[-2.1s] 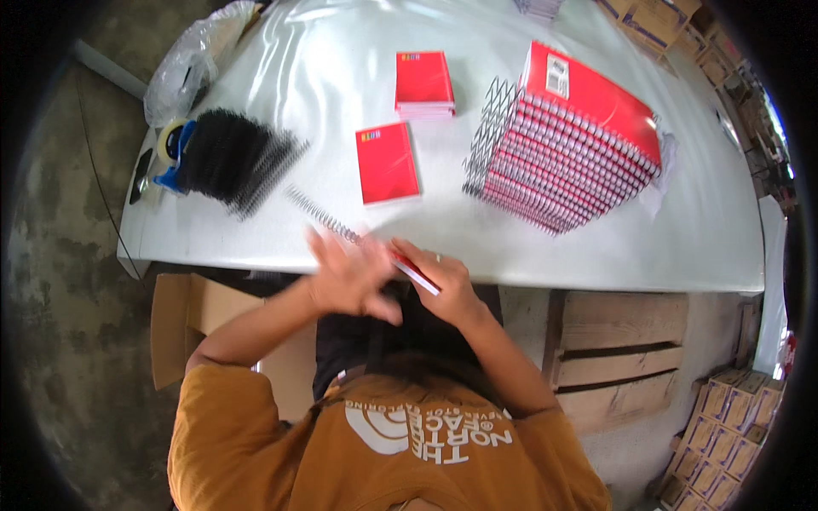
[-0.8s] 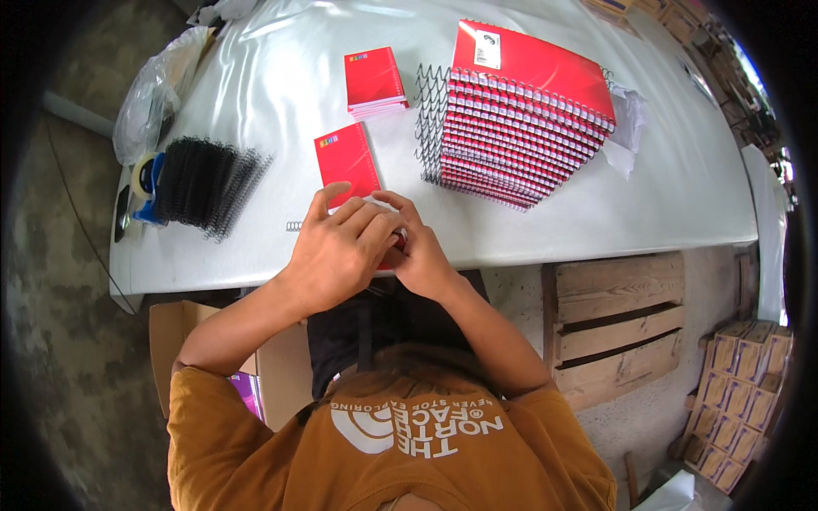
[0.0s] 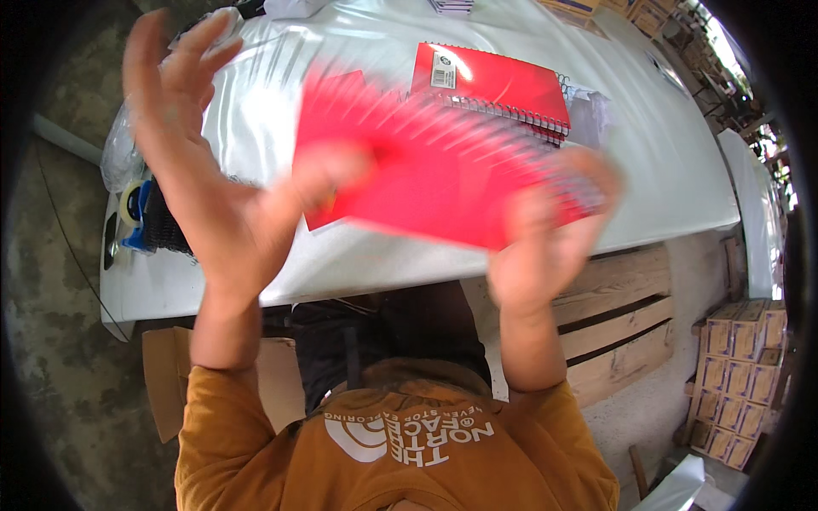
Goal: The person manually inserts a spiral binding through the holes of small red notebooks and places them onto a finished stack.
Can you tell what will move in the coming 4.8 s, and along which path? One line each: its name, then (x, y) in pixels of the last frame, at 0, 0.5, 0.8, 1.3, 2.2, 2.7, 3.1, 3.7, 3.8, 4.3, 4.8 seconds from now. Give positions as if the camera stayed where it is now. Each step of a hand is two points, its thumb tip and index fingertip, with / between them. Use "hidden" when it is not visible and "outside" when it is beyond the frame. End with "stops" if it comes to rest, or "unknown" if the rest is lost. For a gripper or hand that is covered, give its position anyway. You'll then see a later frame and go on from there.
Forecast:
small red notebook: (435, 172) (497, 76) (489, 73) stops
small red notebook: (317, 217) (317, 217) (317, 217) (391, 279) (392, 221) (396, 220) (394, 227) (372, 259) (355, 271) (360, 285) (339, 264)
black spiral coil: (454, 128) (512, 51) (500, 47) stops
black spiral coil: hidden hidden hidden hidden (300, 220) (330, 216) (312, 218) (291, 230) (270, 247) (285, 256) (323, 250)
left hand: (372, 151)/(306, 45) (478, 65)/(448, 40) (392, 59)/(375, 53) (352, 289)/(341, 249) (296, 222)/(301, 218) (337, 201)/(331, 233) (334, 190)/(327, 213) (360, 305)/(331, 247) (355, 284)/(297, 218) (366, 340)/(343, 281) (382, 339)/(358, 269)
right hand: (496, 195)/(543, 127) (581, 102)/(568, 83) (585, 114)/(584, 95) (408, 285)/(400, 278) (417, 227)/(411, 206) (413, 231)/(407, 211) (409, 234)/(398, 217) (383, 261)/(369, 241) (371, 272)/(357, 252) (363, 284)/(344, 262) (352, 285)/(337, 255)

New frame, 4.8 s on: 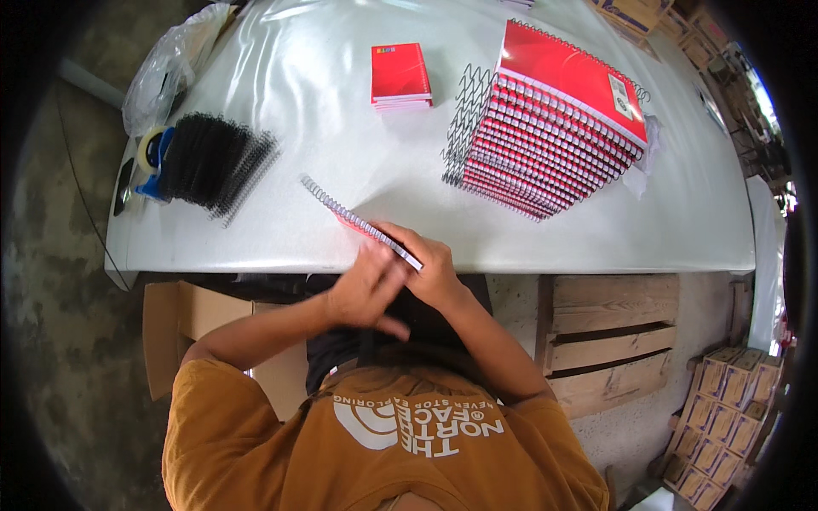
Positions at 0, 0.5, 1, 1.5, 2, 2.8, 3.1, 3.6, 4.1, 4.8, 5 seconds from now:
small red notebook: (378, 239) (379, 231) (389, 255) (685, 75) (590, 83) stops
small red notebook: (399, 70) (399, 70) (399, 70) (399, 70) (399, 70) (414, 226) (419, 222) (441, 207) (439, 208) (406, 243) (386, 254)
black spiral coil: (358, 221) (366, 217) (385, 226) (727, 94) (565, 107) (568, 101) stops
black spiral coil: hidden hidden hidden hidden hidden hidden hidden (336, 191) (359, 189) (329, 209) (309, 206)
left hand: (404, 323)/(396, 247) (411, 255)/(422, 228) (405, 246)/(404, 228) unknown
right hand: (385, 263)/(376, 229) (392, 248)/(388, 224) (396, 248)/(393, 226) (706, 145)/(712, 121) (644, 138)/(647, 102) (436, 229)/(433, 212) (437, 225)/(432, 206) (454, 216)/(449, 193) (451, 218)/(445, 196) (419, 249)/(411, 225) (401, 258)/(389, 235)

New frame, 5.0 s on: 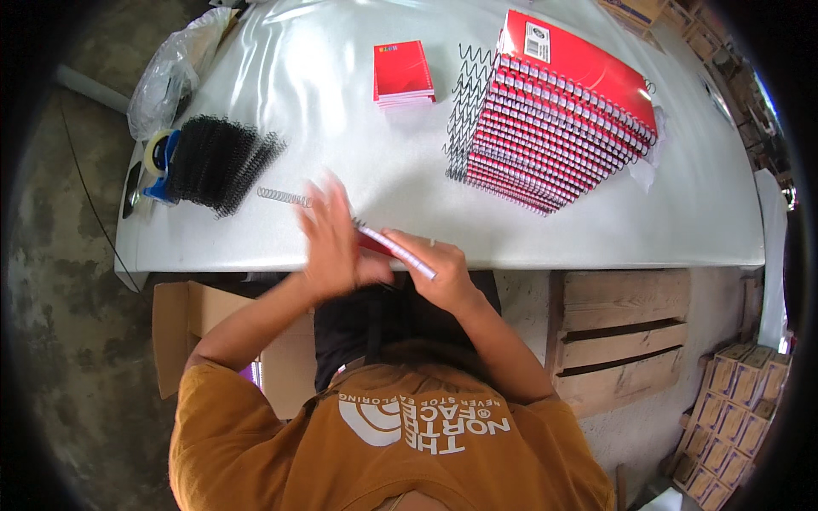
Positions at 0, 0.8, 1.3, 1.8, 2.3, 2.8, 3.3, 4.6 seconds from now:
small red notebook: (390, 250) (392, 250) (333, 268) (381, 253) (373, 226) (383, 220) (377, 220) (571, 64)
black spiral coil: (313, 204) (335, 220) (336, 223) (338, 226) (359, 213) (368, 212) (363, 208) (593, 46)
left hand: (385, 273)/(344, 196) (405, 262)/(333, 170) (382, 131)/(357, 78) (395, 272)/(339, 179) (411, 319)/(392, 237) (414, 248)/(421, 222) (412, 239)/(418, 223) (471, 11)/(455, 9)
right hand: (406, 255)/(393, 231) (391, 255)/(383, 228) (346, 279)/(336, 262) (384, 254)/(375, 228) (380, 249)/(395, 193) (386, 243)/(419, 170) (391, 232)/(415, 171) (635, 111)/(655, 121)

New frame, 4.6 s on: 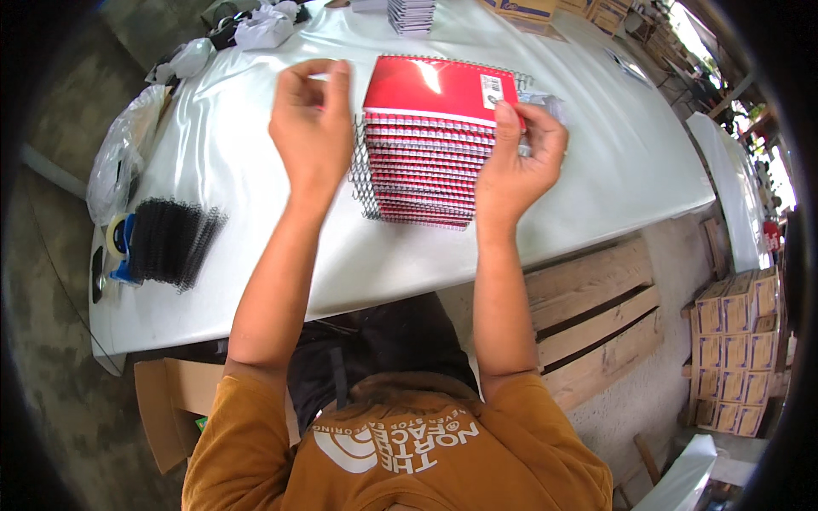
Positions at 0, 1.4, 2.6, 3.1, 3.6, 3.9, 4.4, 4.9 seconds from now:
small red notebook: hidden (323, 239) (349, 267) (331, 300) (320, 304) (317, 300) (307, 272) (312, 273)
black spiral coil: hidden hidden (260, 257) (257, 276) (270, 285) (283, 286) (295, 264) (297, 268)
left hand: (340, 70)/(329, 70) (198, 264)/(190, 260) (298, 272)/(292, 240) (316, 299)/(249, 240) (330, 333)/(257, 254) (345, 333)/(303, 271) (354, 300)/(349, 262) (341, 286)/(344, 266)
right hand: (497, 108)/(522, 109) (339, 246)/(321, 230) (363, 273)/(348, 256) (345, 297)/(325, 276) (332, 305)/(312, 287) (328, 304)/(308, 277) (326, 290)/(329, 235) (329, 280)/(329, 232)

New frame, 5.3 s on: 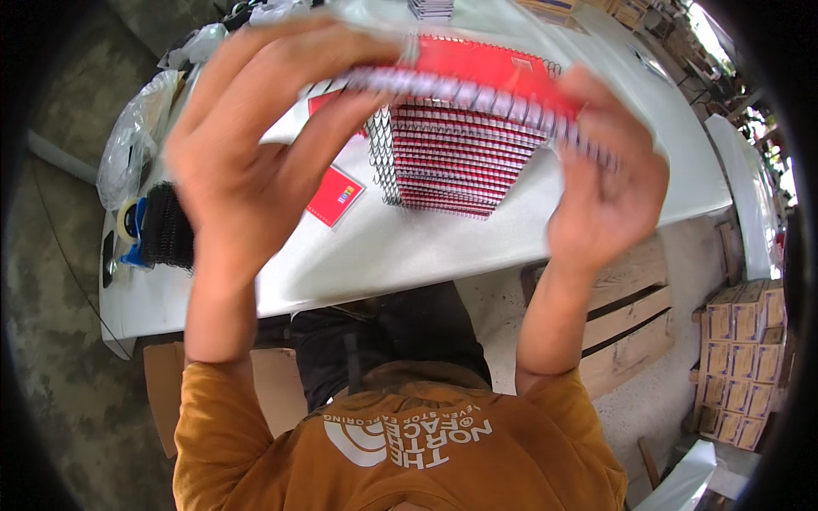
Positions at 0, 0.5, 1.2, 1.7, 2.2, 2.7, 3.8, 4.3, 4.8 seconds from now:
small red notebook: (473, 100) (471, 74) (481, 74) stops
small red notebook: (332, 195) (332, 195) (379, 288) (348, 248) (353, 246) (357, 235) (364, 234) (345, 282) (350, 288)
black spiral coil: hidden hidden hidden hidden hidden (259, 229) (290, 228) (269, 247) (282, 263)
left hand: (375, 109)/(374, 50) (389, 63)/(374, 82) (355, 281)/(355, 240) (317, 263)/(309, 231) (304, 263)/(299, 232) (248, 250)/(253, 235) (311, 246)/(312, 206) (349, 301)/(286, 237) (352, 319)/(302, 259)
right hand: (543, 144)/(551, 111) (543, 105)/(546, 90) (387, 298)/(376, 303) (377, 253)/(383, 218) (361, 256)/(355, 235) (371, 240)/(360, 219) (374, 240)/(360, 223) (357, 283)/(343, 262) (359, 288)/(336, 271)

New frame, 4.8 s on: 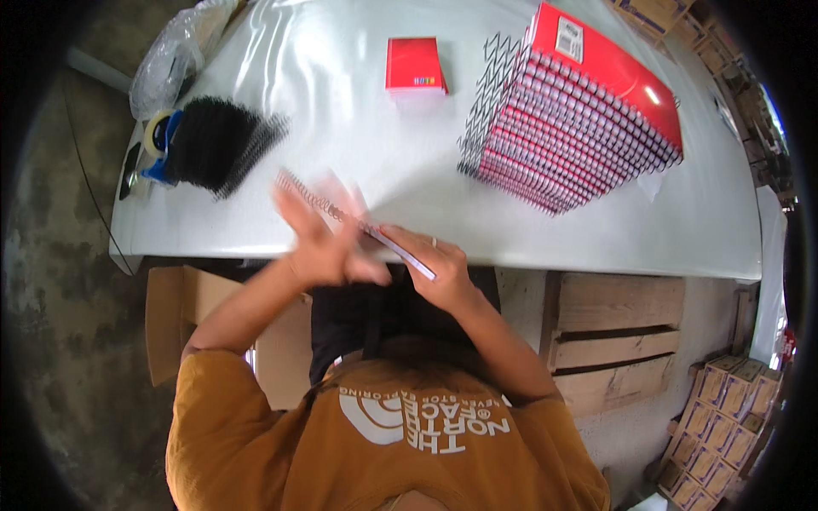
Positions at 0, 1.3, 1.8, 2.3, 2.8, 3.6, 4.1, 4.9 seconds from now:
small red notebook: (396, 250) (390, 222) (385, 231) (630, 1) (596, 60) (613, 65) stops
small red notebook: (414, 64) (414, 64) (414, 64) (414, 64) (414, 64) (382, 256) (430, 202) (448, 181)
black spiral coil: (327, 207) (369, 211) (369, 221) (691, 38) (613, 41) (621, 38) stops
left hand: (389, 283)/(353, 208) (419, 243)/(431, 222) (419, 247)/(425, 224) (664, 17)/outside (557, 11)/(523, 7) (335, 263)/(355, 231) (247, 172)/(239, 168) (292, 129)/(304, 120)
right hand: (406, 252)/(389, 229) (394, 239)/(431, 167) (405, 240)/(426, 174) (751, 151)/(740, 121) (680, 116)/(670, 97) (425, 228)/(392, 229) (448, 206)/(447, 191) (461, 193)/(455, 171)

